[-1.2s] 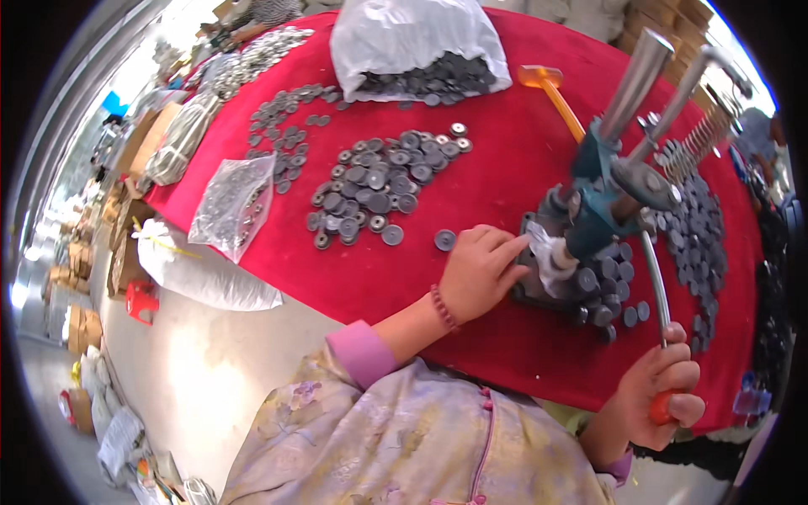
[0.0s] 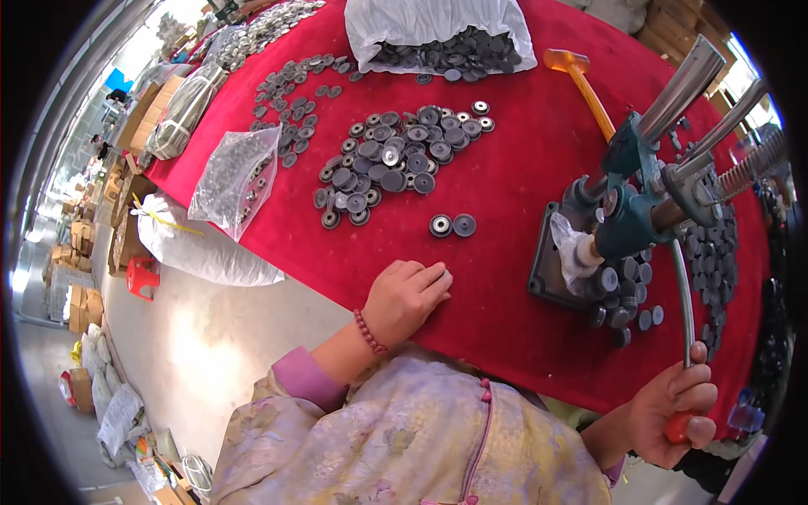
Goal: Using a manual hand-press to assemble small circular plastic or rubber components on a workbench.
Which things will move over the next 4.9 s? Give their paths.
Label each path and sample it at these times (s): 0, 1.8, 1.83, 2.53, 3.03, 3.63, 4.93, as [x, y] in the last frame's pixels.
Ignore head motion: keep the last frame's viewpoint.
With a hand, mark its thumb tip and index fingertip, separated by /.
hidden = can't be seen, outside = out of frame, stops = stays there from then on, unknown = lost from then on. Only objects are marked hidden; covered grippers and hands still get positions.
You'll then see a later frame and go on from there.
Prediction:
metal press lever with red knob: [688, 331] [729, 281] [725, 301] [687, 328] [688, 327] [688, 329] [740, 225]
gray plastic disc: hidden hidden hidden [459, 205] [486, 207] stops
gray disc with metal center: [439, 226] [564, 258] [564, 258] hidden hidden hidden hidden
gray disc with metal center: hidden hidden hidden [444, 203] [457, 215] [462, 215] hidden
left hand: [442, 293]/[452, 276] [566, 270]/[579, 196] [567, 274]/[581, 199] [439, 212]/[441, 189] [395, 210]/[401, 189] [457, 216]/[470, 197] [568, 265]/[583, 189]

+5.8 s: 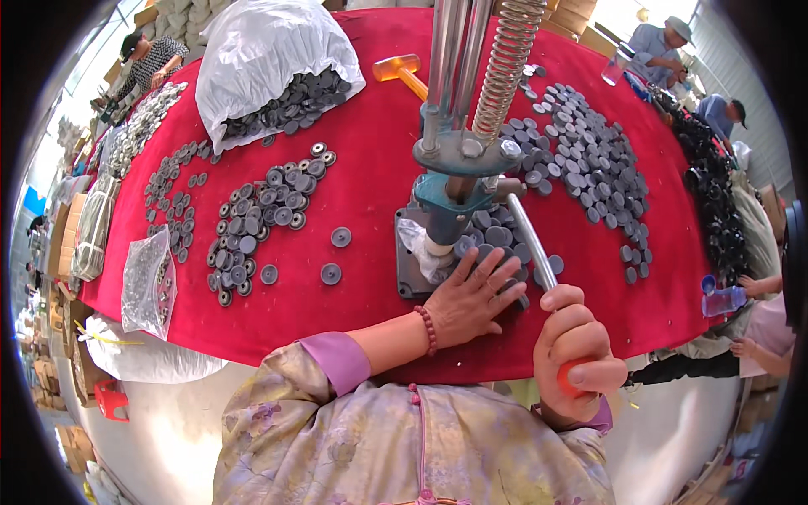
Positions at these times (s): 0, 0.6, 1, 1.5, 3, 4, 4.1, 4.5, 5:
metal press lever with red knob: [547, 275] [545, 273] [546, 273] [549, 276] [555, 275] [559, 232] [571, 174] [556, 123] [550, 259]
gray plastic disc: [331, 273] [331, 273] [331, 273] [331, 273] [322, 302] [323, 263] [326, 262] hidden hidden
left hand: [499, 327]/[521, 289] [574, 220]/[584, 201] [435, 329]/[429, 323] [319, 215]/[309, 194] [341, 310]/[340, 294] [331, 276]/[329, 261] [336, 276]/[335, 259] [433, 264]/[423, 199] [445, 271]/[422, 204]
right hand: [576, 388]/[572, 376] [585, 402]/[568, 377] [588, 392]/[574, 380] [594, 406]/[583, 377] [601, 397]/[593, 373] [685, 323]/[647, 297] [712, 147]/[656, 111] [622, 15]/[566, 12] [623, 377]/[603, 351]

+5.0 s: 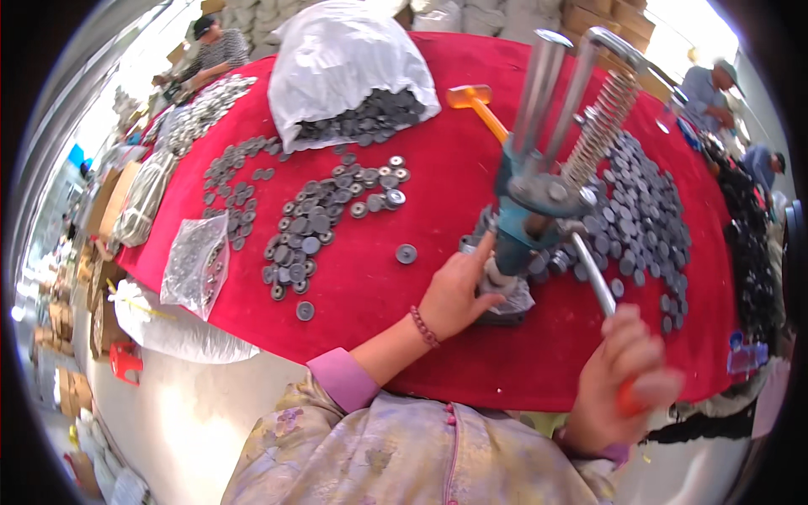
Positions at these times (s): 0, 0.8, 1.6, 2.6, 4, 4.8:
metal press lever with red knob: [605, 298] [598, 311] [599, 307] [605, 311] [606, 329] [603, 322]
left hand: [499, 301]/[488, 234] [384, 271]/[384, 258] [296, 287]/[262, 255] [259, 227]/[251, 220] [418, 185]/[416, 164] [353, 178]/[344, 160]
right hand: [652, 407]/[638, 383] [621, 427]/[617, 401] [635, 432]/[625, 400] [646, 426]/[637, 397] [625, 446]/[613, 418] [629, 437]/[621, 405]

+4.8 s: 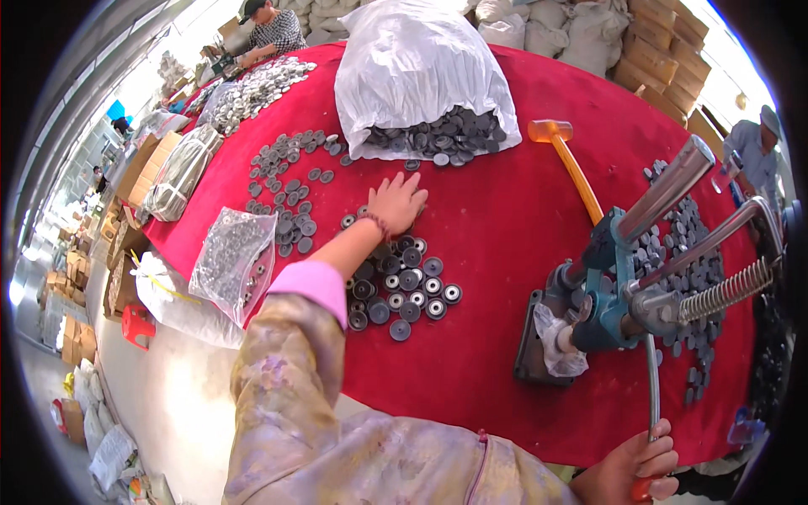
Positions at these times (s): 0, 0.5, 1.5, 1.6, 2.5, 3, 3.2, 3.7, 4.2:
metal press lever with red knob: [654, 412] [656, 404] [655, 401] [655, 401] [655, 401] [716, 307] [711, 308] [705, 363] [654, 403]
gray plastic disc: [400, 330] [400, 330] [456, 363] [456, 362] [466, 326] [506, 364] [555, 364] hidden hidden
left hand: [424, 200]/[416, 176] [459, 301]/[474, 279] [447, 362]/[454, 348] [450, 368]/[457, 352] [457, 333]/[460, 320] [485, 366]/[502, 347] [535, 357]/[557, 298] [555, 349]/[564, 293] [478, 295]/[486, 272]

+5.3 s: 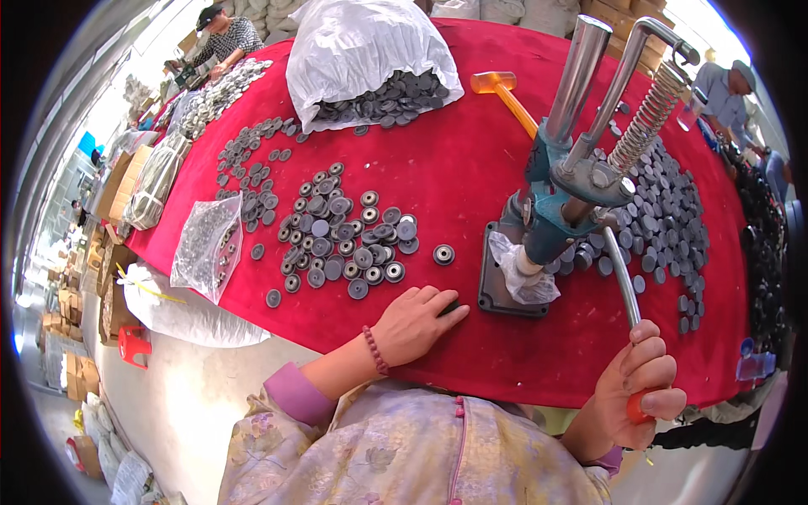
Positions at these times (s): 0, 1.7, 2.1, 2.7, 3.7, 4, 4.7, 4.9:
metal press lever with red knob: [631, 307] [670, 247] [650, 270] [632, 304] [632, 304] [632, 305] [666, 198] [666, 178]
gray disc with metal center: [443, 254] [512, 265] hidden hidden hidden hidden hidden hidden
left hand: [446, 328]/[464, 307] [522, 276]/[517, 218] [521, 281]/[513, 213] [426, 254]/[423, 247] [442, 244]/[447, 230] [445, 249]/[450, 236] [484, 270]/[496, 223] [516, 279]/[525, 223]
right hand: [644, 438]/[641, 408] [771, 303]/[739, 234] [711, 400]/[697, 353] [646, 434]/[641, 404] [645, 437]/[641, 405] [644, 440]/[640, 405] [754, 154]/[708, 114] [731, 102]/[685, 79]

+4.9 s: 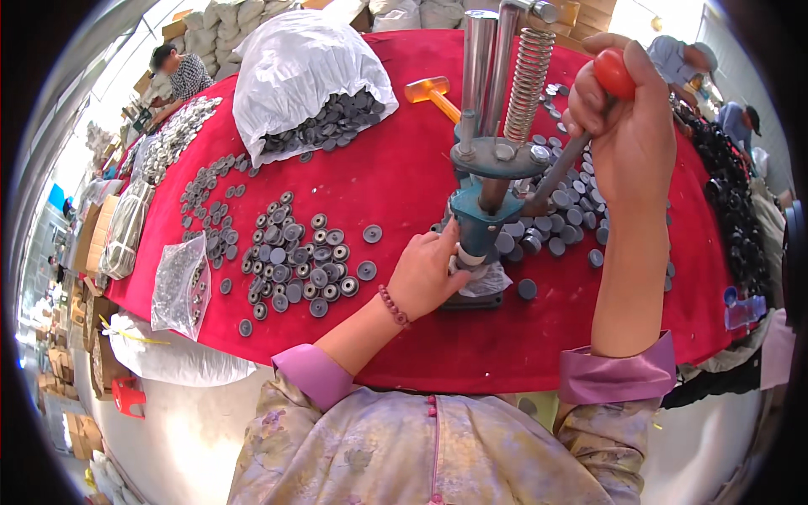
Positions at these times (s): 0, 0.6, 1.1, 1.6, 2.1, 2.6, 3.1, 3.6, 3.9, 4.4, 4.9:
metal press lever with red knob: [576, 146] [567, 279] [568, 276] [566, 276] [567, 276] [568, 277] [568, 143] [582, 202] [556, 274] [566, 274] [572, 274]
gray disc with metal center: hidden hidden [352, 284] [353, 286] [397, 299] [401, 301] [442, 277] hidden hidden hidden hidden
gray disc with metal center: hidden hidden hidden hidden hidden hidden hidden hidden hidden [341, 282] [377, 304]
left hand: [463, 274]/[461, 221] [433, 277]/[429, 230] [400, 290]/[401, 277] [374, 301]/[372, 282] [388, 301]/[384, 276] [402, 314]/[404, 295] [446, 292]/[438, 229] [467, 277]/[450, 216] [467, 280]/[447, 219] [353, 303]/[347, 293] [337, 317]/[326, 308]
right hand: [634, 48]/[581, 42] [607, 387]/[601, 369] [613, 391]/[604, 366] [613, 398]/[605, 369] [610, 403]/[601, 375] [611, 407]/[600, 377] [618, 38]/[573, 39] [707, 223]/[654, 169] [607, 392]/[594, 371] [622, 388]/[605, 363] [626, 392]/[613, 366]

